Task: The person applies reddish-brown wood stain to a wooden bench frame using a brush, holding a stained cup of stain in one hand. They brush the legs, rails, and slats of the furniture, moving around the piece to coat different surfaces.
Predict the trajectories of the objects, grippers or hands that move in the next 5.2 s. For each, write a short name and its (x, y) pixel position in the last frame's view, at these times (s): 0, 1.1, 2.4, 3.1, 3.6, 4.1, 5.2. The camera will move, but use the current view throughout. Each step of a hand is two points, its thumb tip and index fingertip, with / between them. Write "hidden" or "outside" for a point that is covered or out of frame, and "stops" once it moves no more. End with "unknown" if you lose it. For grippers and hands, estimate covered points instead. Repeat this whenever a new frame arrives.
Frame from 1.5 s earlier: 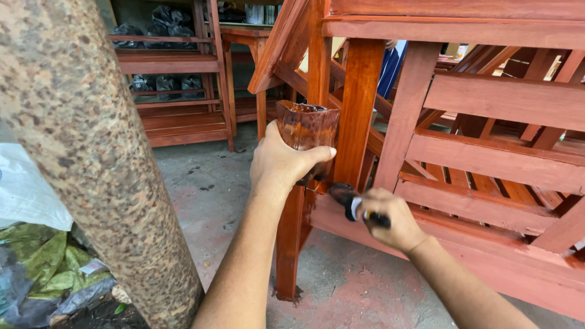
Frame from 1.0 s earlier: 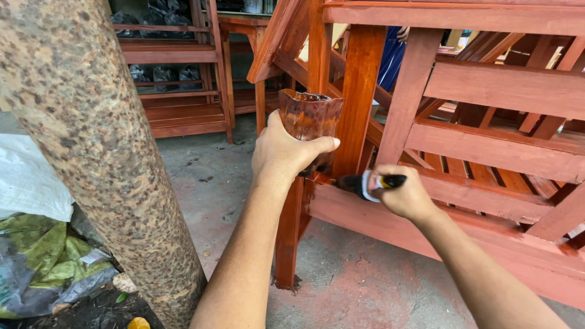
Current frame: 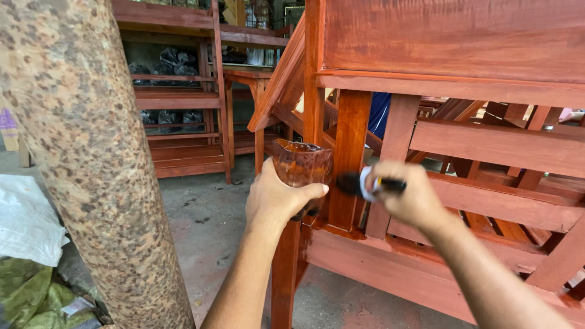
stained cut plastic bottle cup: (303, 175) (302, 180) (298, 182) (305, 186) (316, 164) (308, 155) (279, 148)
paintbrush with black and yellow handle: (367, 184) (354, 221) (332, 230) (365, 242) (374, 181) (386, 126) (345, 154)
left hand: (322, 193)/(278, 162) (321, 196)/(281, 168) (319, 198)/(280, 171) (325, 201)/(287, 174) (338, 181)/(296, 153) (331, 171)/(289, 143) (306, 162)/(250, 135)
right hand: (376, 191)/(369, 187) (361, 229)/(357, 225) (326, 226)/(333, 229) (359, 243)/(366, 246) (369, 188)/(375, 185) (379, 139)/(382, 132) (345, 183)/(348, 182)

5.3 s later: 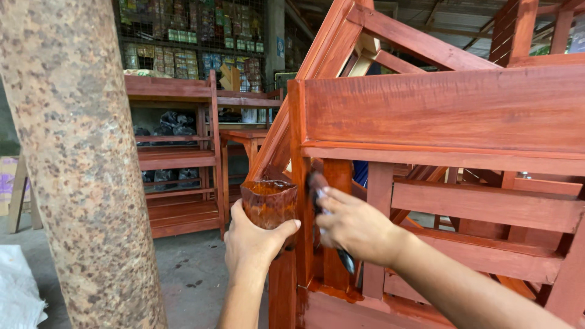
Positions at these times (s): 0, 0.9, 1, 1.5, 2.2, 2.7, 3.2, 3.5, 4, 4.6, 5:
stained cut plastic bottle cup: (270, 212) (262, 223) (263, 224) (290, 231) (292, 218) (282, 217) (285, 220) (282, 215) (284, 230) (294, 240) (302, 245)
paintbrush with black and yellow handle: (325, 208) (317, 264) (318, 273) (372, 308) (363, 192) (359, 219) (345, 201) (356, 185) (356, 250) (346, 314) (397, 316)
left hand: (295, 226)/(243, 202) (286, 235)/(239, 212) (287, 237)/(240, 213) (311, 249)/(266, 221) (314, 237)/(271, 206) (306, 234)/(259, 206) (309, 236)/(264, 209) (306, 231)/(260, 205) (308, 247)/(264, 222) (318, 257)/(275, 230) (324, 260)/(280, 231)
right hand: (331, 242)/(338, 241) (311, 304)/(313, 296) (312, 318)/(314, 311) (363, 318)/(369, 320) (357, 201)/(360, 201) (357, 256)/(357, 255) (339, 242)/(343, 234) (330, 224)/(335, 214) (335, 292)/(338, 282) (355, 328)/(349, 327) (413, 328)/(404, 324)

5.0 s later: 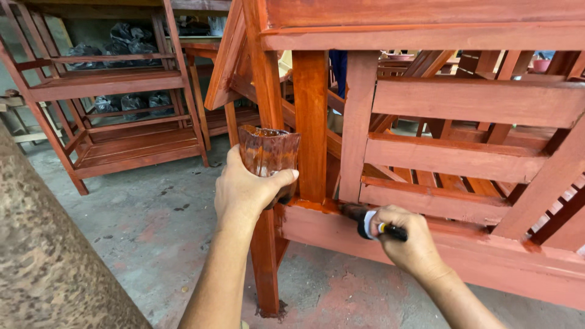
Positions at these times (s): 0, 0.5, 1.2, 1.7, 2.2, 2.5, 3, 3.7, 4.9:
stained cut plastic bottle cup: (270, 161) (285, 158) (290, 143) (280, 140) (291, 144) (291, 145) (294, 152) (296, 159) (303, 164)
paintbrush with black and yellow handle: (369, 223) (349, 200) (358, 106) (365, 112) (353, 210) (377, 144) (374, 186) (366, 210) (420, 233)
left hand: (294, 175)/(244, 147) (307, 176)/(253, 141) (314, 162)/(264, 129) (304, 158)/(256, 126) (312, 161)/(268, 131) (314, 162)/(265, 128) (316, 170)/(269, 138) (318, 177)/(273, 145) (323, 187)/(280, 149)
right hand: (383, 233)/(375, 230) (365, 206)/(356, 204) (367, 125)/(361, 120) (360, 136)/(361, 133) (354, 235)/(353, 228) (391, 161)/(383, 159) (381, 194)/(379, 192) (377, 216)/(374, 213) (417, 243)/(429, 242)

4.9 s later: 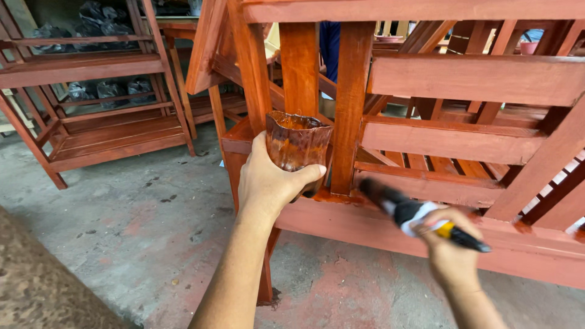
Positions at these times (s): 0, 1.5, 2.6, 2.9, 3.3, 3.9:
stained cut plastic bottle cup: (298, 149) (363, 182) (379, 128) (337, 129) (306, 129) (395, 124)
paintbrush with black and yellow handle: (416, 217) (450, 164) outside (519, 147) (381, 138) outside
left hand: (320, 173)/(272, 133) (374, 209)/(349, 154) (406, 151)/(357, 114) (365, 148)/(318, 114) (336, 145)/(291, 117) (429, 143)/(376, 103)
right hand: (412, 226)/(424, 225) (448, 178)/(467, 169) outside (498, 154)/(515, 159) (378, 150)/(384, 150) outside

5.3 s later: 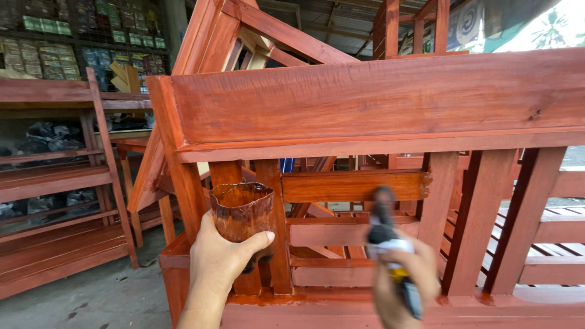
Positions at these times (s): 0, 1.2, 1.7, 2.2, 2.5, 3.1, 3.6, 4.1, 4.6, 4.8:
stained cut plastic bottle cup: (243, 220) (231, 221) (269, 225) (255, 227) (234, 228) (236, 230) (246, 232) (271, 233) (257, 240) (245, 241)
paintbrush with black and yellow handle: (389, 245) (317, 224) (429, 231) (353, 239) (329, 257) (328, 230) (327, 237) (400, 254) (361, 274) (305, 277)
left hand: (270, 232)/(230, 214) (259, 232)/(217, 214) (295, 237)/(254, 214) (279, 242)/(239, 216) (261, 240)/(218, 220) (261, 245)/(220, 221) (271, 247)/(231, 222) (297, 248)/(256, 224) (282, 254)/(241, 229) (269, 256)/(230, 233)
right hand: (380, 248)/(389, 252) (314, 229)/(322, 230) (424, 236)/(432, 242) (346, 245)/(352, 250) (322, 257)/(332, 260) (331, 230)/(344, 227) (322, 238)/(333, 238) (395, 259)/(405, 263) (355, 281)/(357, 286) (302, 286)/(304, 289)

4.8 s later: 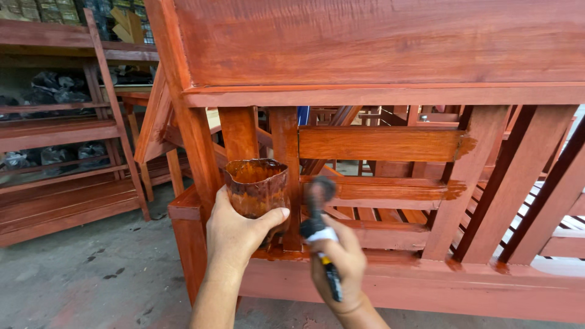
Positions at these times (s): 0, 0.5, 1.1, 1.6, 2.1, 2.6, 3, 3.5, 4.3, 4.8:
stained cut plastic bottle cup: (258, 196) (262, 194) (266, 193) (293, 193) (275, 195) (265, 189) (296, 188) (297, 191) (247, 194) (250, 187)
paintbrush with black and yellow handle: (320, 235) (402, 232) (342, 222) (477, 240) (412, 243) (329, 239) (461, 249) (449, 262) (307, 253) (307, 249)
left hand: (284, 211)/(242, 186) (288, 211)/(245, 185) (292, 210)/(249, 182) (319, 214)/(276, 184) (304, 215)/(259, 184) (294, 209)/(248, 180) (325, 208)/(278, 179) (327, 211)/(281, 182) (276, 212)/(233, 185) (280, 205)/(233, 179)
right hand: (317, 244)/(319, 246) (396, 242)/(410, 242) (342, 232)/(351, 231) (469, 244)/(484, 252) (400, 242)/(407, 252) (326, 248)/(332, 253) (446, 252)/(458, 260) (438, 263)/(449, 276) (305, 262)/(309, 265) (307, 258)/(312, 261)

